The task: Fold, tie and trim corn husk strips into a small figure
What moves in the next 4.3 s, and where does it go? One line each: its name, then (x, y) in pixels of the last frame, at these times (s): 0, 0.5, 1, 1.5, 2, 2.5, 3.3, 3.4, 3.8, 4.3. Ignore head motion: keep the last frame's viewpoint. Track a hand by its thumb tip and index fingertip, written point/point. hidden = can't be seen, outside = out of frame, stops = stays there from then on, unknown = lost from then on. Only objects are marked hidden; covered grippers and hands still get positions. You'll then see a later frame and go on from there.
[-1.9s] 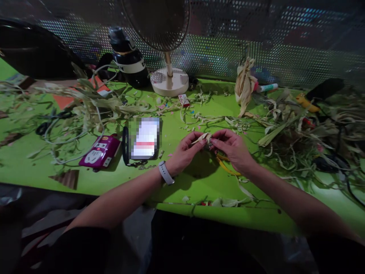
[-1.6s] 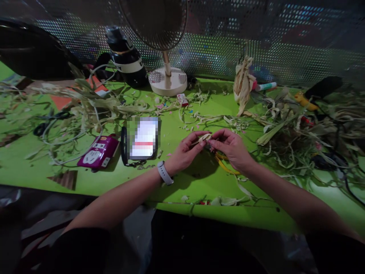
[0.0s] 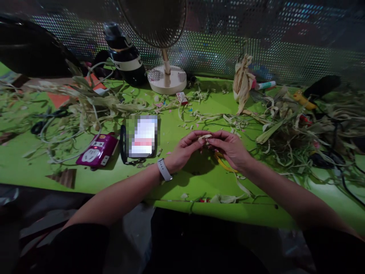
small knotted corn husk figure: (205, 138) (209, 142) (207, 141) (206, 150) (206, 154) (209, 143) (212, 142) (212, 142) (210, 140) (211, 138)
left hand: (207, 142)/(210, 135) (211, 147)/(216, 141) (209, 145)/(212, 142) (203, 149)/(203, 147) (203, 150)/(200, 151) (208, 140)/(206, 143) (208, 144)/(209, 133) (209, 146)/(210, 135) (206, 140)/(208, 131) (204, 141)/(209, 132)
right hand: (208, 141)/(210, 138) (210, 143)/(208, 139) (213, 142)/(209, 137) (210, 149)/(210, 146) (207, 149)/(213, 157) (212, 140)/(216, 148) (214, 135)/(215, 144) stops

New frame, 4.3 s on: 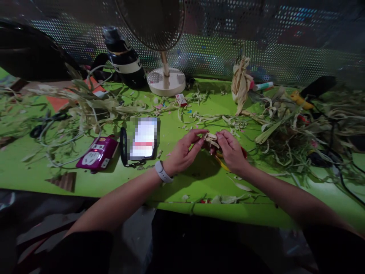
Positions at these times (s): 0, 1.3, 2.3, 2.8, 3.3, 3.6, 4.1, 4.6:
small knotted corn husk figure: (211, 139) (208, 141) (206, 140) (205, 139) (210, 151) (209, 153) (208, 154) (205, 138)
left hand: (204, 142)/(208, 133) (206, 139)/(206, 139) (209, 143)/(207, 139) (209, 143)/(207, 138) (216, 155)/(214, 153) (213, 157)/(213, 156) (216, 163)/(212, 158) (208, 139)/(208, 143)
right hand: (216, 134)/(215, 142) (215, 141)/(213, 144) (212, 141)/(210, 145) (210, 144)/(209, 148) (212, 140)/(220, 151) (211, 139)/(221, 150) (212, 135)/(222, 148) (210, 139)/(213, 151)

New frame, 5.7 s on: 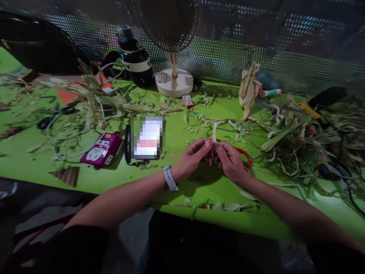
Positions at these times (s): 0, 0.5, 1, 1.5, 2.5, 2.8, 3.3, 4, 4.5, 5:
small knotted corn husk figure: (213, 143) (214, 146) (214, 146) (216, 145) (213, 147) (219, 161) (221, 172) (213, 157) (214, 149) (210, 151)
left hand: (213, 143)/(216, 145) (214, 144)/(207, 152) (210, 143)/(208, 153) (215, 147)/(208, 156) (213, 144)/(208, 152) (221, 161)/(217, 167) (225, 174)/(216, 182) (214, 151)/(207, 159) (218, 159)/(219, 143) (220, 162)/(213, 149)
right hand: (216, 147)/(216, 156) (221, 146)/(221, 155) (221, 147)/(223, 154) (224, 140)/(226, 150) (217, 145)/(218, 155) (221, 139)/(224, 154) (214, 141)/(223, 153) (218, 157)/(225, 166) (221, 149)/(225, 160) (220, 148)/(223, 158)

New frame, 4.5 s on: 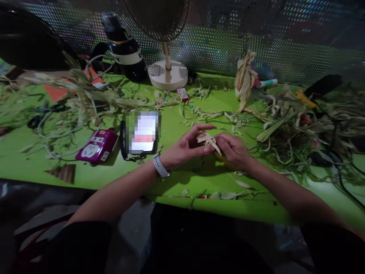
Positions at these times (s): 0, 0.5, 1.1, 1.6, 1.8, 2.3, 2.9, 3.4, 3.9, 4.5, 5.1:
small knotted corn husk figure: (209, 141) (205, 143) (205, 136) (208, 137) (211, 131) (202, 141) (205, 143) (199, 149) (200, 154) (201, 153) (204, 149)
left hand: (213, 150)/(213, 135) (214, 154)/(208, 141) (208, 142)/(199, 129) (204, 149)/(218, 129) (206, 145)/(193, 110) (210, 149)/(207, 143) (210, 145)/(208, 150) (209, 142)/(204, 151) (208, 146)/(194, 160) (210, 142)/(203, 157) (211, 139)/(200, 157)
right hand: (216, 140)/(221, 151) (215, 140)/(219, 149) (219, 129)/(222, 143) (211, 147)/(210, 147) (216, 141)/(214, 143) (209, 153)/(208, 154) (216, 141)/(218, 155) (206, 148)/(208, 156) (209, 147)/(212, 161) (205, 155)/(210, 160) (206, 152)/(214, 162)

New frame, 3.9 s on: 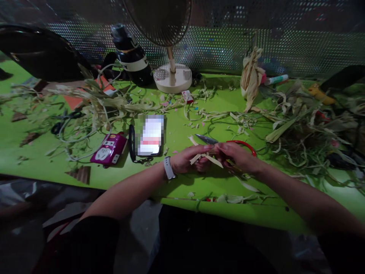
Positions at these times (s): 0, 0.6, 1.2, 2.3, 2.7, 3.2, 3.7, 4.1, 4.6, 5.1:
small knotted corn husk figure: (205, 156) (206, 155) (209, 151) (208, 143) (202, 139) (207, 135) (208, 140) (209, 139) (208, 138) (205, 135)
left hand: (213, 148)/(200, 163) (215, 144)/(209, 159) (216, 141)/(206, 159) (213, 145)/(211, 152) (212, 141)/(206, 146) (209, 143)/(210, 136) (212, 143)/(214, 137) (212, 142)/(209, 139) (212, 140)/(210, 139) (206, 139)/(200, 130)
right hand: (214, 149)/(217, 163) (210, 157)/(216, 162) (211, 154)/(219, 164) (213, 145)/(218, 154) (216, 145)/(223, 153) (218, 137)/(222, 152) (200, 158)/(203, 165) (204, 153)/(211, 164) (206, 159)/(215, 166) (218, 140)/(217, 143)

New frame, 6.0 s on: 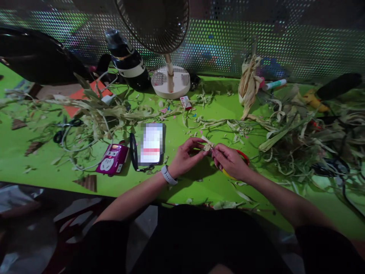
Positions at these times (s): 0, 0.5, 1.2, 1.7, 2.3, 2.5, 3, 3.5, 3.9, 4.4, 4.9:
small knotted corn husk figure: (208, 147) (209, 151) (208, 152) (205, 148) (211, 158) (208, 162) (207, 163) (202, 147) (204, 152) (204, 162) (201, 145)
left hand: (208, 155)/(205, 144) (208, 156)/(215, 151) (206, 158)/(213, 150) (203, 151)/(207, 146) (208, 157)/(214, 156) (208, 156)/(210, 157) (214, 165)/(212, 166) (205, 149)/(206, 149) (205, 153)/(210, 151) (205, 164)/(211, 163) (204, 150)/(206, 140)
right hand: (211, 153)/(214, 161) (211, 159)/(210, 167) (211, 159)/(214, 169) (213, 159)/(221, 166) (212, 149)/(215, 158) (209, 154)/(214, 161) (208, 155)/(214, 161) (210, 151)/(212, 159) (211, 152)/(213, 158) (211, 155)/(214, 161) (214, 149)/(215, 156)

